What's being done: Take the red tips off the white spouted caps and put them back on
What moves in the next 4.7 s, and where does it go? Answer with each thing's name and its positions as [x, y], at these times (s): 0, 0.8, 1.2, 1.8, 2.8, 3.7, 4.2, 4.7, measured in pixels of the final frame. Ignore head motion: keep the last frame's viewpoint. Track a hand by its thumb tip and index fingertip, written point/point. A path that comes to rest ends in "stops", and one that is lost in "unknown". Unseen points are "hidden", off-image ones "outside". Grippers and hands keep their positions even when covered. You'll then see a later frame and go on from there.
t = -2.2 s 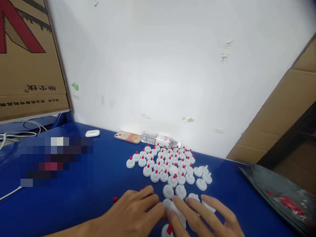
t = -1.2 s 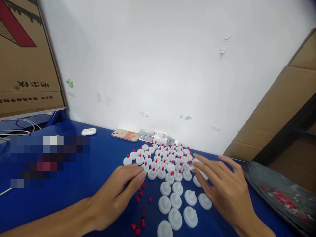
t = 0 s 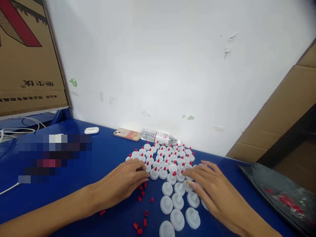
white spouted cap: [181, 177] [184, 184] [168, 220] [166, 216] [169, 216] [185, 173] [180, 176] hidden
left hand: [145, 177]/[151, 180] [150, 184]/[155, 182] [161, 218]/[156, 221] [159, 210]/[152, 225] [158, 212]/[155, 216] [145, 176]/[143, 187] [144, 177]/[148, 183] [142, 171]/[147, 171]
right hand: [190, 183]/[182, 175] [188, 192]/[177, 186] [169, 223]/[168, 229] [167, 220]/[161, 217] [171, 213]/[167, 222] [191, 179]/[180, 169] [188, 182]/[178, 171] [184, 190]/[172, 178]

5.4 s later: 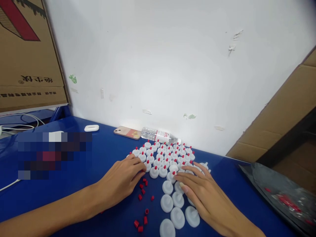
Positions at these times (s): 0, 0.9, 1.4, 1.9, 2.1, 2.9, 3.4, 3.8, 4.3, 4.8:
white spouted cap: [173, 169] [173, 169] [173, 169] [173, 169] [173, 169] [173, 167] [173, 167] [176, 166] [177, 171] [173, 181]
left hand: [143, 171]/[146, 175] [143, 173]/[145, 177] [143, 174]/[145, 179] [144, 175]/[148, 178] [144, 175]/[146, 180] [144, 171]/[145, 174] [144, 171]/[144, 175] [144, 169]/[145, 174] [145, 171]/[155, 165] [146, 181]/[158, 168]
right hand: [183, 186]/[172, 178] [183, 185]/[171, 176] [183, 184]/[171, 177] [182, 183]/[172, 176] [183, 183]/[172, 176] [181, 180]/[173, 175] [182, 181]/[172, 173] [187, 178]/[177, 173] [194, 180]/[179, 178] [186, 186]/[176, 184]

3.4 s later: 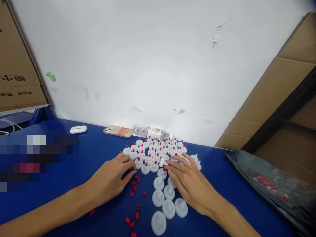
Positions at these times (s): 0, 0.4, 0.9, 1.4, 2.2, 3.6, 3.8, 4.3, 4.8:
white spouted cap: [163, 162] [165, 161] [165, 166] [160, 177] [140, 181] [135, 185] [136, 186] [140, 188] [173, 154]
left hand: [136, 169]/[135, 173] [135, 167]/[136, 172] [135, 169]/[145, 162] [136, 179]/[148, 165] [138, 182]/[154, 174] [138, 172]/[138, 179] [139, 171]/[136, 177] [139, 176]/[131, 192] [128, 154]/[125, 161]
right hand: [172, 175]/[163, 169] [176, 171]/[167, 168] [182, 173]/[168, 173] [174, 180]/[165, 179] [154, 212]/[150, 200] [128, 196]/[136, 164] [132, 192]/[133, 172] [140, 191]/[139, 174] [174, 155]/[169, 150]

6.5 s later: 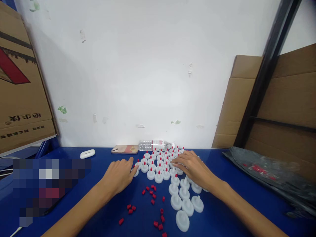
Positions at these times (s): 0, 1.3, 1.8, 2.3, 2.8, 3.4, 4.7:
white spouted cap: [151, 175] [151, 175] [151, 175] [152, 175] [147, 177] [149, 179] [163, 182]
left hand: [137, 165]/[131, 167] [144, 176]/[135, 187] [149, 177]/[139, 190] [150, 173]/[154, 169] [147, 174]/[147, 174] [151, 170]/[143, 178] [159, 176]/[154, 185]
right hand: [175, 164]/[171, 165] [177, 164]/[177, 161] [177, 167]/[181, 171] [176, 168]/[180, 172] [176, 169]/[180, 172] [177, 169]/[180, 171] [161, 202]/[158, 171]

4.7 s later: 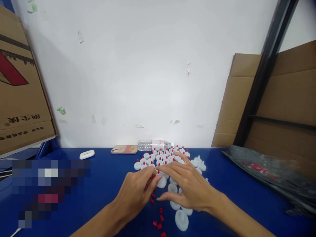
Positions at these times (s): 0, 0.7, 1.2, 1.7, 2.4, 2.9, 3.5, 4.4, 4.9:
white spouted cap: [161, 181] [187, 149] [188, 159] [189, 162] hidden hidden hidden hidden hidden
white spouted cap: [158, 177] [158, 177] [158, 177] [158, 177] [155, 180] [165, 174] [173, 160] hidden hidden
left hand: [158, 175]/[153, 184] [143, 155]/[134, 171] [150, 183]/[145, 192] [149, 180]/[144, 191] [154, 178]/[158, 174] [160, 173]/[159, 174] [154, 169]/[149, 185] [150, 176]/[154, 177] [150, 177]/[151, 183]
right hand: [159, 202]/[156, 171] [187, 151]/[183, 148] [189, 156]/[190, 156] [188, 162]/[191, 164] [183, 156]/[183, 160] [163, 184]/[158, 169] [174, 166]/[168, 164] [195, 164]/[199, 170] [187, 157]/[195, 165]

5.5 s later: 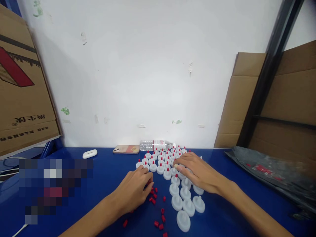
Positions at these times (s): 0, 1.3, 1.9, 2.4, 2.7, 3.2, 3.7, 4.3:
white spouted cap: [175, 180] [168, 181] [169, 185] [168, 182] [193, 148] hidden hidden hidden
white spouted cap without tip: [198, 189] [198, 189] [198, 189] [198, 189] [198, 189] [198, 189] [196, 191] [194, 194]
left hand: [151, 182]/[150, 187] [161, 184]/[159, 183] [160, 188]/[163, 188] [158, 187]/[156, 195] [147, 173]/[140, 188] [151, 177]/[153, 179] [147, 176]/[154, 179] [148, 175]/[153, 177]
right hand: [177, 167]/[174, 171] [165, 188]/[161, 181] [163, 198]/[164, 185] [167, 182]/[164, 178] [189, 150]/[189, 146] [188, 177]/[192, 177] [194, 192]/[191, 191] [197, 198]/[192, 196]

